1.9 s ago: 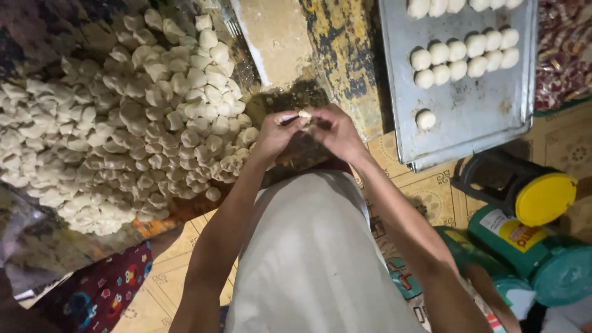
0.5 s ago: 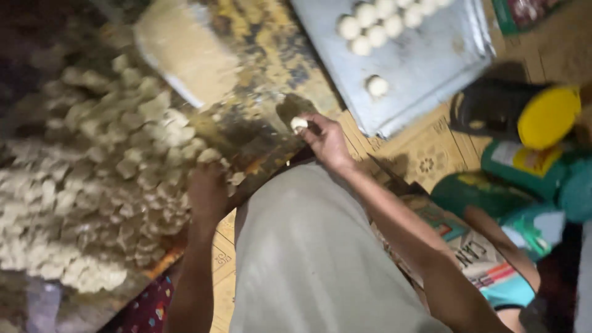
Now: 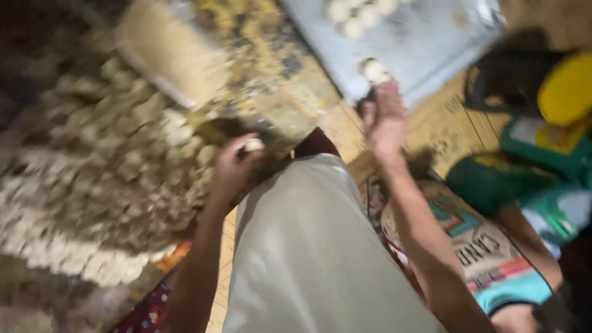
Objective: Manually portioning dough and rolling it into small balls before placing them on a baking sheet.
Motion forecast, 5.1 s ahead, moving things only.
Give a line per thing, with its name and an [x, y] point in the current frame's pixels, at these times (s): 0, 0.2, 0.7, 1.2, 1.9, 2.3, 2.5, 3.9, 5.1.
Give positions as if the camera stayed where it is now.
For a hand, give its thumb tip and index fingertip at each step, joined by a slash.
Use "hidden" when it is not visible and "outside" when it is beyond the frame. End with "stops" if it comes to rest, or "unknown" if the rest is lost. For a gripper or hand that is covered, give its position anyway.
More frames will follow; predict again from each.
small white dough ball: [253, 145] [260, 157] [240, 156] [233, 119] [248, 122] [267, 122] [281, 127] [392, 61] [393, 64]
small white dough ball: hidden hidden hidden hidden hidden hidden hidden [221, 149] [221, 122]
left hand: [261, 154]/[256, 139] [258, 170]/[250, 153] [223, 173]/[219, 159] [215, 133]/[215, 127] [235, 150]/[226, 130] [258, 132]/[255, 120] [269, 131]/[270, 124] [231, 150]/[223, 147] [232, 120]/[230, 114]
right hand: [368, 101]/[377, 83] [341, 111]/[338, 105] [206, 99]/[210, 100] [222, 119]/[221, 125] [233, 136]/[222, 128] [264, 128]/[255, 126] [271, 128]/[268, 122] [365, 85]/[364, 78] [248, 126]/[232, 122]

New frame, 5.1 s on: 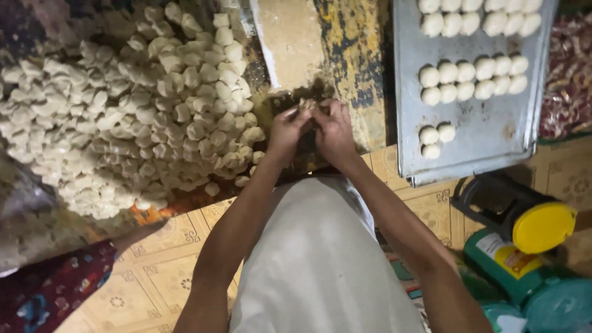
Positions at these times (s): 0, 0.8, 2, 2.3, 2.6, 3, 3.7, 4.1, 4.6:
small white dough ball: [307, 107] [323, 132] [361, 144] [455, 149] stops
small white dough ball: hidden hidden [275, 136] [320, 149] [316, 150] [293, 148] [300, 112] [307, 132] [323, 133]
left hand: [308, 110]/[305, 105] [325, 140]/[326, 126] [285, 136]/[283, 134] [331, 149]/[328, 135] [325, 155]/[327, 142] [298, 159]/[298, 146] [300, 113]/[300, 110] [308, 143]/[307, 125] [324, 141]/[323, 125]
right hand: [321, 123]/[310, 112] [328, 134]/[327, 130] [374, 148]/[381, 140] [469, 151]/[474, 149] [454, 151]/[455, 147] [303, 94]/[307, 92] [311, 128]/[305, 121] [310, 136]/[310, 124] [328, 137]/[325, 131]

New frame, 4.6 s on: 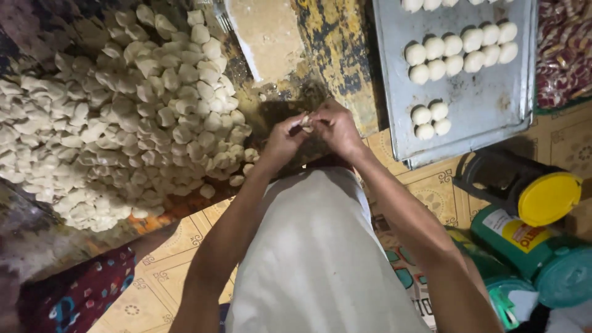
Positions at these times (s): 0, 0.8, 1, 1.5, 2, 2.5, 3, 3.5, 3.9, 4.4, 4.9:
small white dough ball: [307, 124] [317, 141] [310, 134] [474, 107] [455, 105] stops
small white dough ball: hidden hidden hidden hidden [279, 140] [273, 144] [285, 103] [300, 122] [314, 131] [317, 135] [375, 122]
left hand: [308, 132]/[306, 115] [315, 155]/[316, 125] [302, 126]/[302, 107] [287, 160]/[277, 156] [284, 153]/[279, 135] [269, 147]/[266, 140] [282, 108]/[279, 103] [298, 134]/[295, 120] [318, 131]/[320, 126] [321, 156]/[318, 122] [311, 143]/[307, 116]
right hand: [311, 127]/[308, 121] [316, 134]/[314, 128] [313, 136]/[314, 124] [482, 116]/[484, 107] [340, 122]/[338, 111] [277, 82]/[285, 85] [300, 124]/[289, 110] [299, 134]/[299, 118] [318, 130]/[315, 123] [322, 133]/[319, 127] [387, 128]/[391, 118]

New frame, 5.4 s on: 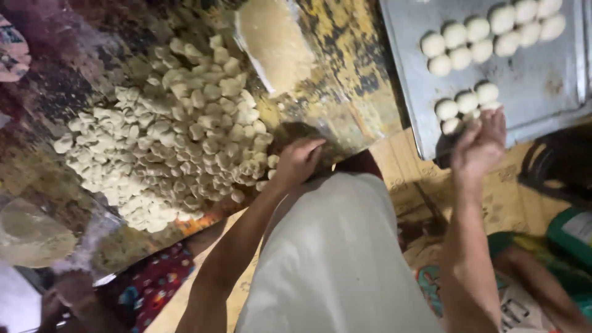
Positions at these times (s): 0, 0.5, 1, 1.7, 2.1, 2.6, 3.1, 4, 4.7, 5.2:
small white dough ball: hidden [240, 115] [299, 163] [297, 113] [313, 115] [329, 133] [325, 133] [510, 71] [512, 78] [512, 78]
small white dough ball: hidden hidden hidden hidden hidden hidden hidden hidden [261, 154] [290, 124]
left hand: [315, 146]/[319, 143] [230, 116]/[222, 110] [287, 166]/[284, 160] [281, 125]/[279, 114] [300, 128]/[296, 113] [318, 130]/[322, 126] [312, 146]/[312, 124] [296, 135]/[298, 123] [258, 157]/[254, 139] [288, 124]/[286, 118]
right hand: [480, 121]/[474, 109] [289, 117]/[289, 112] [276, 90]/[285, 92] [285, 134]/[278, 123] [299, 126]/[294, 116] [326, 134]/[324, 130] [318, 137]/[317, 130] [504, 87]/[500, 80] [286, 77]/[297, 77] [300, 92]/[301, 90]

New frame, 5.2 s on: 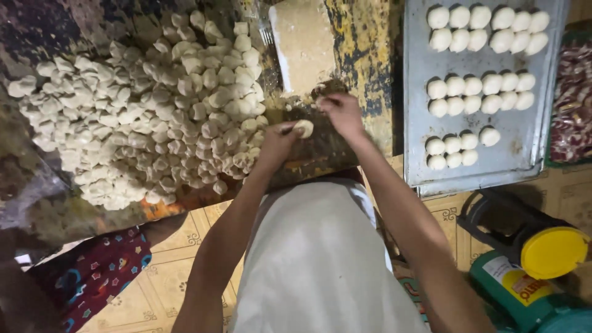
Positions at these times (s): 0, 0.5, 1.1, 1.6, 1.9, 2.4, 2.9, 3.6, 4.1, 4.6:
small white dough ball: [303, 129] [311, 129] [326, 133] [334, 149] [328, 145] [498, 152] [490, 151] stops
small white dough ball: hidden hidden hidden hidden hidden hidden hidden [285, 144] [302, 138] [305, 112]
left hand: [303, 128]/[301, 122] [312, 138]/[311, 125] [328, 141]/[331, 127] [336, 155]/[340, 138] [326, 145]/[328, 121] [347, 144]/[351, 135] [283, 133]/[288, 126] [287, 150]/[285, 140] [303, 145]/[301, 134] [307, 120]/[306, 113]
right hand: [320, 101]/[321, 100] [314, 135]/[311, 124] [335, 137]/[331, 127] [334, 146]/[332, 143] [329, 144]/[330, 136] [508, 152]/[512, 149] [454, 152]/[453, 145] [325, 68]/[333, 58] [326, 98]/[328, 100] [311, 131]/[306, 124]

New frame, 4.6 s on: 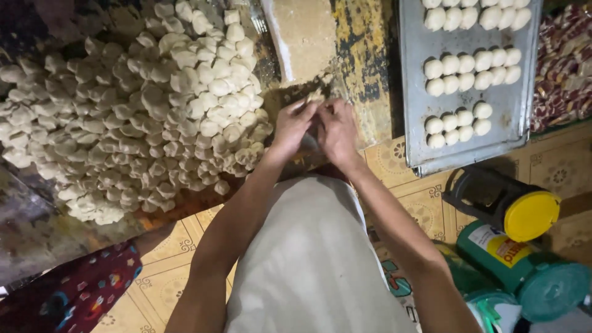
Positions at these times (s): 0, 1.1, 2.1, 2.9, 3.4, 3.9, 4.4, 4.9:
small white dough ball: [314, 99] [325, 112] [334, 132] [331, 139] [527, 102] [501, 105] stops
small white dough ball: hidden hidden hidden hidden hidden [317, 145] [300, 133] [309, 135]
left hand: [317, 107]/[313, 101] [328, 120]/[324, 109] [337, 131]/[340, 126] [335, 123]/[335, 109] [303, 149]/[302, 146] [321, 152]/[321, 141] [301, 137]/[299, 127] [311, 137]/[310, 128]
right hand: [322, 118]/[317, 110] [329, 114]/[329, 106] [341, 133]/[338, 126] [343, 140]/[345, 132] [539, 109]/[543, 105] [349, 108]/[358, 96] [320, 79]/[324, 74] [321, 80]/[322, 77]

